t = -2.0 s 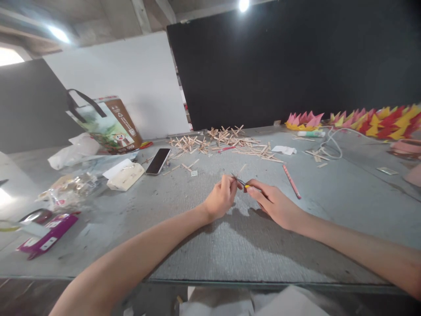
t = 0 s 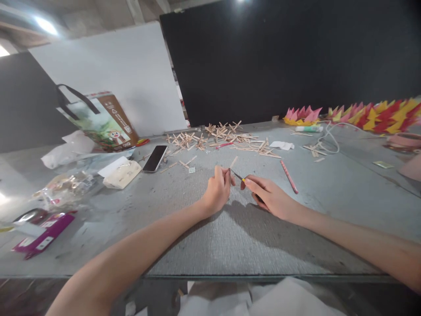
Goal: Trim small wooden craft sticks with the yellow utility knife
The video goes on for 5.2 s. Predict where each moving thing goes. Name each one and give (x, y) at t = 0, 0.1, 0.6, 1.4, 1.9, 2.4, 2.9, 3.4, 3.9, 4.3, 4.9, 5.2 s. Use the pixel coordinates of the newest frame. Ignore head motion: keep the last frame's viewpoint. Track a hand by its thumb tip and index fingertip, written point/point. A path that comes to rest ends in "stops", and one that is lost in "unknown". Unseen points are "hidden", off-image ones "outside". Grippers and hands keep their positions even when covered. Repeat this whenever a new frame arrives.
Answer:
yellow utility knife: (246, 182) (246, 181) (246, 180) (257, 177) (253, 176) (252, 177) (251, 179) (250, 181) (250, 187) (255, 176) stops
small wooden craft stick: (226, 170) (227, 171) (231, 172) (227, 161) (225, 169) (226, 169) (227, 170) (227, 171) (226, 171) (228, 168) (231, 169) (229, 163)
left hand: (230, 173)/(227, 176) (232, 175)/(229, 179) (234, 178)/(232, 182) (227, 167)/(227, 166) (230, 169)/(227, 173) (231, 171)/(228, 174) (230, 172)/(228, 176) (230, 173)/(228, 176) (230, 174)/(228, 177) (229, 171)/(228, 174) (230, 172)/(231, 177) (226, 167)/(228, 167)
right hand: (245, 180)/(245, 193) (245, 179)/(245, 193) (246, 178)/(245, 192) (251, 182)/(254, 173) (253, 182)/(249, 178) (253, 183)/(246, 176) (253, 184)/(242, 171) (250, 184)/(241, 172) (246, 185)/(237, 175) (253, 176)/(252, 181) (255, 172)/(255, 178) (253, 175)/(248, 170)

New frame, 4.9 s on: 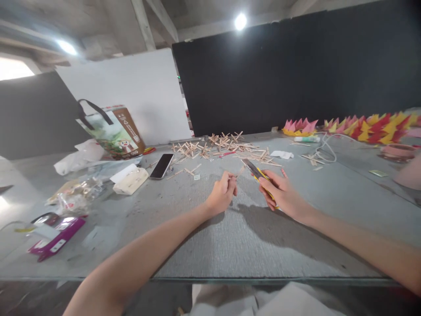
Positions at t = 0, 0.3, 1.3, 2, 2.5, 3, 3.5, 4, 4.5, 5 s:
yellow utility knife: (261, 178) (260, 181) (254, 185) (255, 187) (255, 188) (265, 173) (263, 173) (262, 174) (273, 169) (262, 186)
small wooden craft stick: (235, 176) (233, 170) (231, 170) (231, 171) (231, 171) (240, 178) (250, 202) (250, 201) (247, 200) (246, 200)
left hand: (235, 178)/(235, 183) (230, 174)/(232, 174) (236, 177)/(230, 165) (239, 181)/(231, 166) (237, 179)/(231, 166) (239, 185)/(236, 196) (248, 199)/(249, 196) (250, 208)/(256, 197) (252, 209)/(253, 197) (252, 211)/(251, 195)
right hand: (258, 178)/(258, 184) (256, 181)/(251, 176) (255, 190)/(243, 176) (255, 191)/(242, 177) (255, 190)/(242, 177) (263, 177)/(259, 169) (262, 177)/(259, 170) (261, 178)/(258, 168) (271, 175)/(267, 175) (264, 191)/(256, 193)

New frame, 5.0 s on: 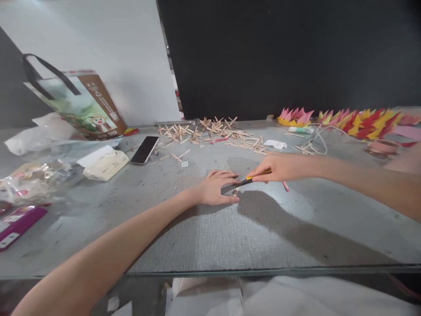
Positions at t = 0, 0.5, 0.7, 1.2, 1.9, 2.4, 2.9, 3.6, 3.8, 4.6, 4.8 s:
yellow utility knife: (253, 177) (253, 179) (254, 179) (248, 179) (240, 179) (240, 173) (241, 171) (242, 172) stops
right hand: (256, 182)/(247, 184) (256, 183)/(248, 186) (256, 184)/(248, 187) (251, 182)/(259, 187) (249, 184)/(255, 181) (249, 175)/(244, 176) (243, 175)/(246, 176) (252, 173)/(245, 178) (251, 172)/(244, 179) (252, 171)/(247, 182) (254, 172)/(243, 184)

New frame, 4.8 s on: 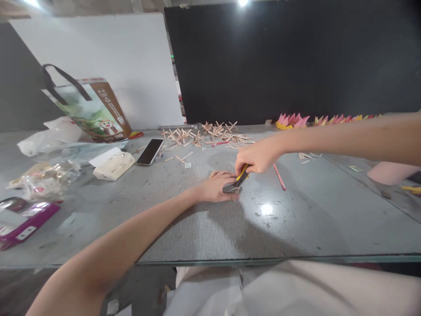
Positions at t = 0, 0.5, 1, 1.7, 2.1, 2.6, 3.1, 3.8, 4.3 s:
right hand: (253, 172)/(243, 183) (250, 173)/(245, 175) (253, 170)/(246, 177) (241, 170)/(246, 172) (234, 172)/(246, 172) (232, 158)/(239, 164) (238, 175)/(236, 170) (241, 175)/(240, 178) (240, 174)/(240, 178)

